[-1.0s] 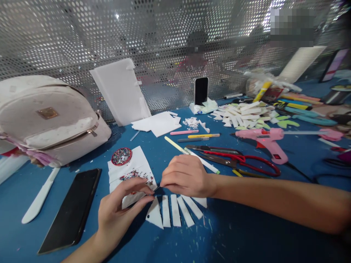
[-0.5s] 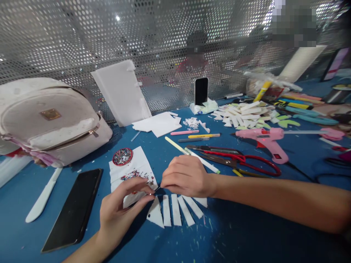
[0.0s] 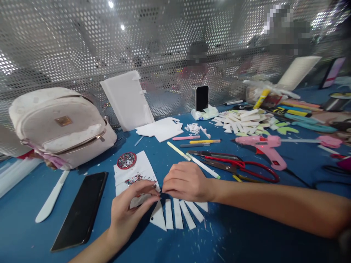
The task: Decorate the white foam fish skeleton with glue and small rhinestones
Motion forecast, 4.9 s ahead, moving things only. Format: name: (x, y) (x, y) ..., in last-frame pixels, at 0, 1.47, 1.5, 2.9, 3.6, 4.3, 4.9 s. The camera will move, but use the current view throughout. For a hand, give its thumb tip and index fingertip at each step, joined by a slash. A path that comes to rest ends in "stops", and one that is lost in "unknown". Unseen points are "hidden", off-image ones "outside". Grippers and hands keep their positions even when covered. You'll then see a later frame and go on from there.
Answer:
left hand: (155, 196)/(152, 184) (150, 186)/(155, 183) (150, 186)/(155, 182) (136, 192)/(139, 191) (139, 194)/(139, 195) (138, 194)/(138, 194) (141, 193)/(142, 192)
right hand: (165, 192)/(164, 189) (160, 188)/(157, 183) (160, 189)/(157, 184) (162, 183)/(162, 185) (162, 184)/(162, 186) stops

